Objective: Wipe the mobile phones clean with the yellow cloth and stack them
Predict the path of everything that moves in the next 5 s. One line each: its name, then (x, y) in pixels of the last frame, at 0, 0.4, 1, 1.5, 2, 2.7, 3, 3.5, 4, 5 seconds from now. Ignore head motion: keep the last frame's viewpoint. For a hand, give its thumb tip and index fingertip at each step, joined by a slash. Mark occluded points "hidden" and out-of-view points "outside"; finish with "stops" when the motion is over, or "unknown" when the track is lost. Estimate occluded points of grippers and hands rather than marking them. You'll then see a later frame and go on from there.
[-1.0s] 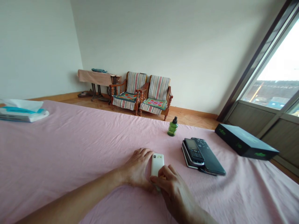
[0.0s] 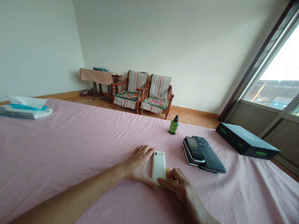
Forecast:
yellow cloth: (168, 172) (173, 180) (168, 172) (161, 179) (165, 177) (163, 173) (163, 158) (163, 160) (164, 163) hidden
right hand: (164, 185)/(155, 186) (164, 185)/(157, 188) (167, 182)/(158, 183) (167, 181)/(158, 180) (165, 180)/(158, 181) (169, 176)/(159, 176) (163, 156)/(160, 162) (165, 159)/(160, 164) (166, 162)/(162, 168) (160, 157)/(156, 160)

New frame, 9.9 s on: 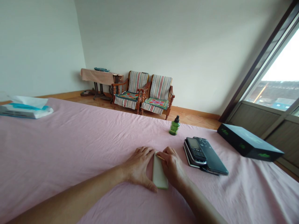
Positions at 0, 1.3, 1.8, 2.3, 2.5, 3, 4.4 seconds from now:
yellow cloth: (161, 157) (161, 157) (162, 158) (164, 160) (164, 155) (157, 168) (163, 153)
right hand: (163, 157)/(156, 158) (164, 160)/(157, 161) (165, 160)/(158, 160) (166, 161)/(159, 162) (165, 156)/(159, 158) (161, 167)/(152, 168) (165, 154)/(158, 153)

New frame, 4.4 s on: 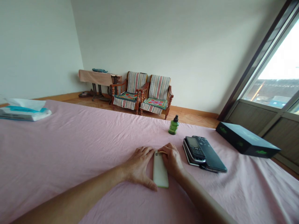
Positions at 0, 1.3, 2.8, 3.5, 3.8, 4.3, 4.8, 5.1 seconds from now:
white keypad phone: (160, 170) (158, 168) (155, 170) (154, 170) (154, 170) (153, 170) (147, 142) (151, 149)
yellow cloth: (163, 152) (166, 182) (159, 186) (158, 186) (158, 187) (158, 187) (164, 186) (165, 185)
left hand: (158, 193)/(159, 153) (159, 161)/(159, 152) (162, 153)/(156, 150) (161, 154)/(155, 149) (159, 154)/(155, 149) (158, 153)/(155, 149) (149, 143)/(151, 143) (151, 151)/(157, 146)
right hand: (165, 154)/(158, 153) (169, 185)/(160, 183) (162, 189)/(154, 187) (162, 189)/(154, 187) (162, 189)/(153, 186) (163, 189)/(154, 185) (168, 186)/(157, 181) (168, 184)/(159, 183)

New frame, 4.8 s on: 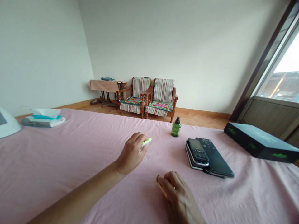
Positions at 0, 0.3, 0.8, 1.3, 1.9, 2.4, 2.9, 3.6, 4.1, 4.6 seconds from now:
white keypad phone: (145, 144) (151, 152) (147, 156) (150, 157) (164, 156) (197, 141) (200, 147) (204, 143) (197, 141) (199, 141)
yellow cloth: (163, 189) (163, 188) (178, 173) (176, 186) (185, 188) stops
left hand: (147, 145)/(150, 145) (150, 153)/(156, 148) (154, 162)/(156, 157) (153, 167)/(156, 151) (169, 153)/(168, 145) (198, 135)/(194, 133) (197, 134)/(193, 131) (193, 142)/(197, 144) unknown
right hand: (168, 189)/(156, 184) (168, 188)/(159, 186) (177, 171)/(171, 173) (180, 168)/(180, 178) (206, 171)/(205, 180) (213, 166)/(211, 175) (212, 166)/(211, 177) (200, 156)/(209, 147) (193, 151)/(202, 145) (196, 155)/(202, 147)

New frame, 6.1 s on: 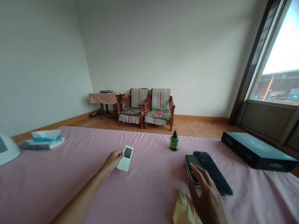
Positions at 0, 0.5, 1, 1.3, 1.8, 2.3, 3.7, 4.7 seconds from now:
white keypad phone: (125, 159) (121, 168) (127, 161) (123, 167) (123, 167) (123, 167) (123, 167) hidden
black keypad phone: (194, 166) (194, 166) (194, 166) (194, 166) (193, 166) (185, 168) (122, 161) (126, 162)
left hand: (128, 154)/(128, 153) (123, 161)/(121, 159) (130, 165)/(128, 151) (167, 173)/(167, 162) (193, 164)/(192, 164) (180, 166)/(180, 165) (122, 166)/(119, 155) (125, 167)/(123, 153)
right hand: (192, 179)/(190, 165) (192, 180)/(190, 168) (202, 173)/(203, 163) (202, 171)/(206, 164) (197, 174)/(200, 165) (198, 175)/(198, 164) (192, 180)/(190, 172) (192, 181)/(188, 176)

